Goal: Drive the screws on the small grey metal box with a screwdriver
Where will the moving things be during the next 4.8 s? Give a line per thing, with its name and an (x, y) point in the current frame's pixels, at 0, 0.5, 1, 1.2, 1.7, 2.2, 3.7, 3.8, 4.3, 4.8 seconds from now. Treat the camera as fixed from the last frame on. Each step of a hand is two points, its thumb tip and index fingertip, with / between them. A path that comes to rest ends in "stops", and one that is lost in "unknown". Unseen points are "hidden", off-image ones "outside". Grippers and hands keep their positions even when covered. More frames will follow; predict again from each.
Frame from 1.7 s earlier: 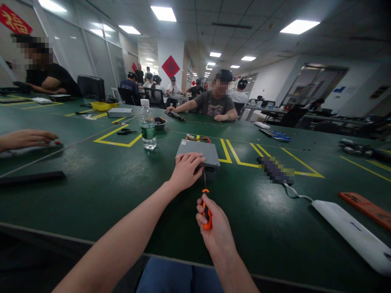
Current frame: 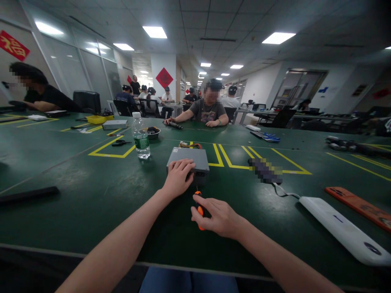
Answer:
orange and black screwdriver: (199, 200) (196, 201) (200, 200) (197, 200) (215, 197) (212, 201) (210, 203) stops
right hand: (198, 217)/(194, 213) (192, 230)/(195, 217) (195, 229)/(200, 212) (197, 216)/(192, 207) (215, 210)/(211, 201) (211, 229)/(208, 208) (206, 232)/(208, 216) (206, 233)/(202, 215) stops

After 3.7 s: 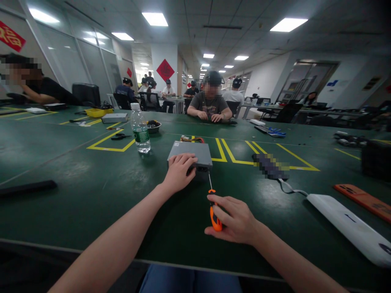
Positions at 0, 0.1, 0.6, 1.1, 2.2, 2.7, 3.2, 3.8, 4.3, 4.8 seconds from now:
orange and black screwdriver: (213, 199) (211, 200) (209, 199) (209, 199) (206, 199) (206, 198) (201, 200) stops
right hand: (209, 230)/(210, 213) (209, 231)/(204, 212) (208, 231)/(203, 210) (207, 231)/(202, 210) (207, 227)/(205, 210) (206, 226)/(203, 211) (202, 231)/(199, 217) (198, 235)/(202, 219) (199, 229)/(200, 220) (199, 231)/(200, 221)

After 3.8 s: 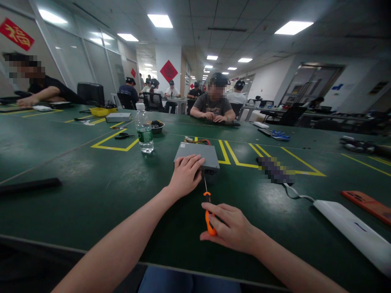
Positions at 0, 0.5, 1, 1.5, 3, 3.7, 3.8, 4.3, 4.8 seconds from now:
orange and black screwdriver: (208, 202) (206, 202) (206, 202) (207, 202) (206, 202) (209, 202) (214, 204) (222, 201) (218, 203)
right hand: (203, 239)/(207, 223) (204, 233)/(204, 224) (204, 235)/(205, 225) (205, 235)/(206, 224) (202, 243)/(202, 218) (209, 239)/(203, 216) (215, 239)/(208, 218) (221, 230)/(215, 214) (214, 234)/(216, 220)

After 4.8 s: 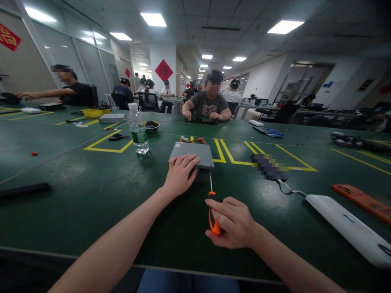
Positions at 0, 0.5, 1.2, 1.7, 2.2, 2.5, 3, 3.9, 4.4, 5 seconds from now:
orange and black screwdriver: (213, 202) (216, 202) (211, 202) (209, 201) (208, 202) (210, 202) (203, 201) stops
right hand: (209, 233)/(210, 218) (204, 238)/(210, 220) (202, 238)/(207, 222) (203, 236)/(201, 216) (203, 234)/(200, 218) (204, 234)/(207, 223) (203, 233)/(202, 221) (200, 235)/(197, 220) (199, 232)/(197, 221) (199, 232)/(200, 223)

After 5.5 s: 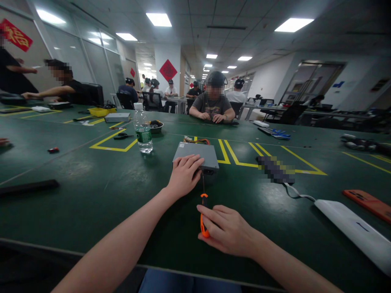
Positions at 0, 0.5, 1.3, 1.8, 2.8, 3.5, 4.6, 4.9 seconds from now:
right hand: (202, 236)/(202, 224) (202, 235)/(203, 224) (201, 236)/(198, 222) (204, 235)/(208, 222) (206, 197)/(205, 203) (202, 194)/(201, 201) stops

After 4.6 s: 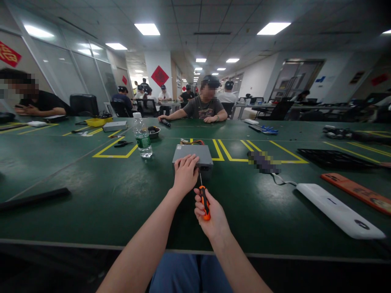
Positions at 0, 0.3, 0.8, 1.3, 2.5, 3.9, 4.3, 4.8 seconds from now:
orange and black screwdriver: (203, 195) (202, 195) (211, 197) (216, 196) (216, 195) (220, 189) stops
right hand: (203, 189)/(199, 191) (201, 188)/(200, 192) (208, 191)/(209, 196) (214, 191)/(214, 195) (214, 190)/(214, 191) (223, 201)/(215, 193) (223, 199)/(217, 194) (226, 198)/(221, 193)

